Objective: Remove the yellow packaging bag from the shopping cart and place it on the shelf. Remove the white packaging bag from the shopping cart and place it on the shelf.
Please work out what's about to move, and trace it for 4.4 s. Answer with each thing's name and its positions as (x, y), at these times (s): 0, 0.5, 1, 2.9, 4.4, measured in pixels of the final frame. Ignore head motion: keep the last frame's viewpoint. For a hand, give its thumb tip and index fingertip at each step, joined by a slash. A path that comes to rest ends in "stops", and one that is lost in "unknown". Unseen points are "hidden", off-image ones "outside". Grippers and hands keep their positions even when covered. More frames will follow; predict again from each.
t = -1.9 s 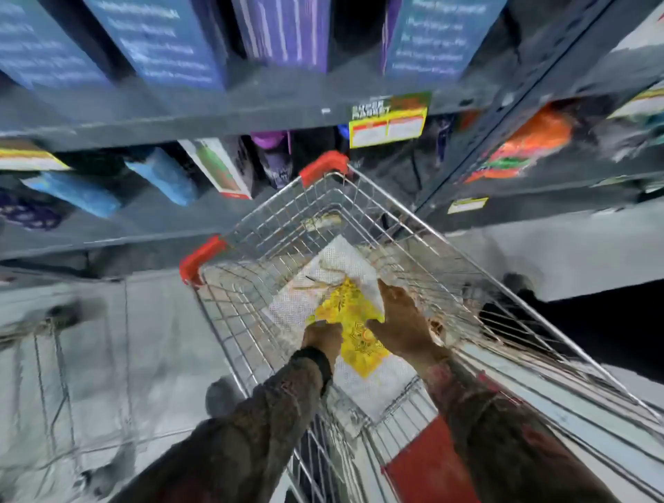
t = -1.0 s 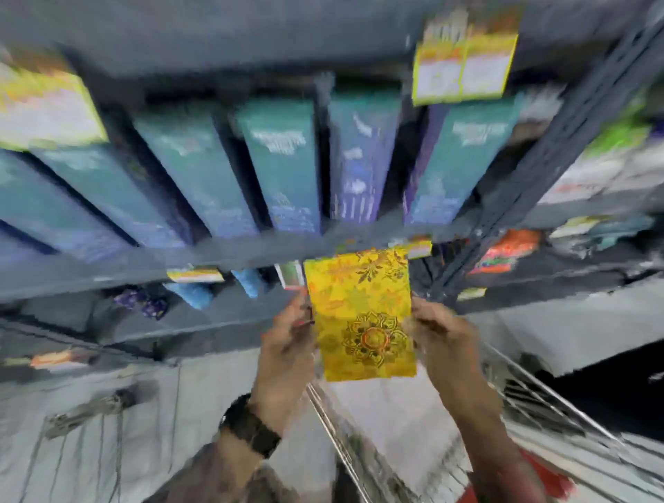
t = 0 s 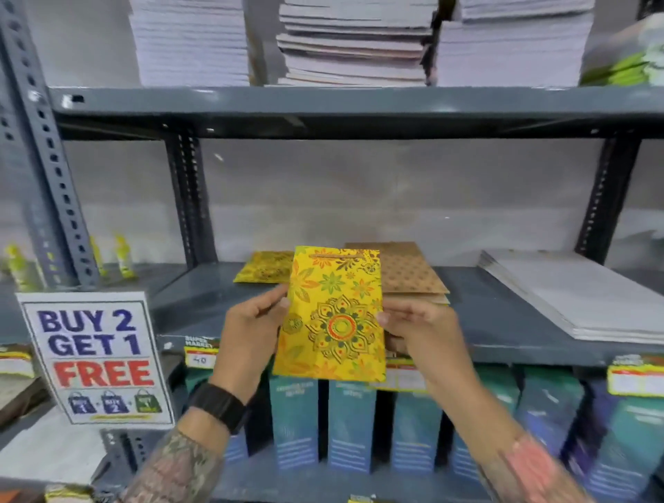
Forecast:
yellow patterned paper bag: (332, 313) (268, 252) (269, 263) stops
white dotted paper bag: hidden hidden hidden outside (521, 468)
left hand: (286, 303)/(293, 284) (240, 253)/(242, 254) (245, 247)/(243, 238) outside (396, 423)/(395, 378)
right hand: (379, 322)/(375, 308) (284, 255)/(290, 245) (288, 247)/(292, 231) outside (621, 485)/(624, 459)

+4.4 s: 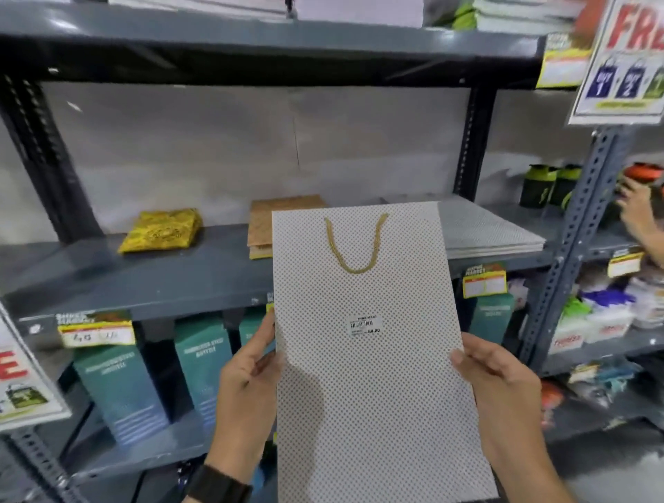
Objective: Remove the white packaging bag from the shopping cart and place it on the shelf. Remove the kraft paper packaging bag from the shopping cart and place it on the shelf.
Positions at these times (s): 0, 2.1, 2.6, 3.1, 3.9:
white dotted paper bag: (373, 358) hidden hidden hidden (395, 206)
beige kraft paper bag: hidden outside outside outside (445, 420)
left hand: (284, 351)/(278, 312) outside unknown
right hand: (454, 357)/(456, 338) (519, 502)/(513, 486) outside outside (516, 413)/(510, 394)

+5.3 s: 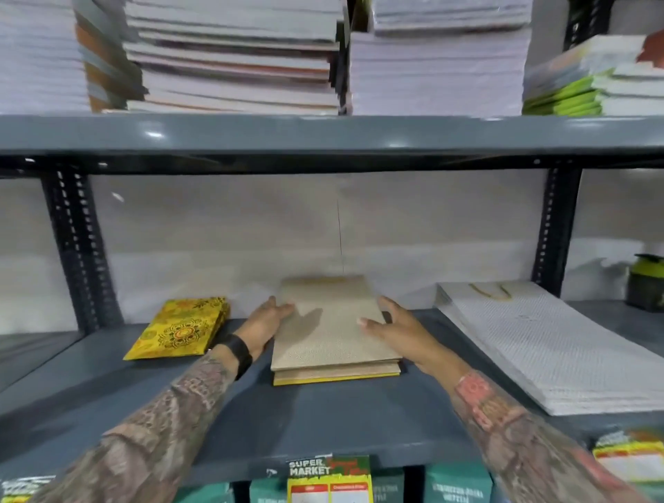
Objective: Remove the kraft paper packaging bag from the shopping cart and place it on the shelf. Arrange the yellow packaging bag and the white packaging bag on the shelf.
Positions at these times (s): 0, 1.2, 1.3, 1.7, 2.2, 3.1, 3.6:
left hand: (297, 307)/(283, 300) (165, 375)/(156, 328) (166, 366)/(153, 329) (155, 310)/(161, 324) (141, 290)/(138, 287) (628, 408)/(516, 340) (615, 401)/(530, 352)
right hand: (356, 323)/(373, 300) (187, 364)/(207, 333) (175, 364)/(202, 335) (191, 310)/(198, 313) (207, 291)/(214, 291) (650, 426)/(604, 365) (661, 419)/(607, 373)

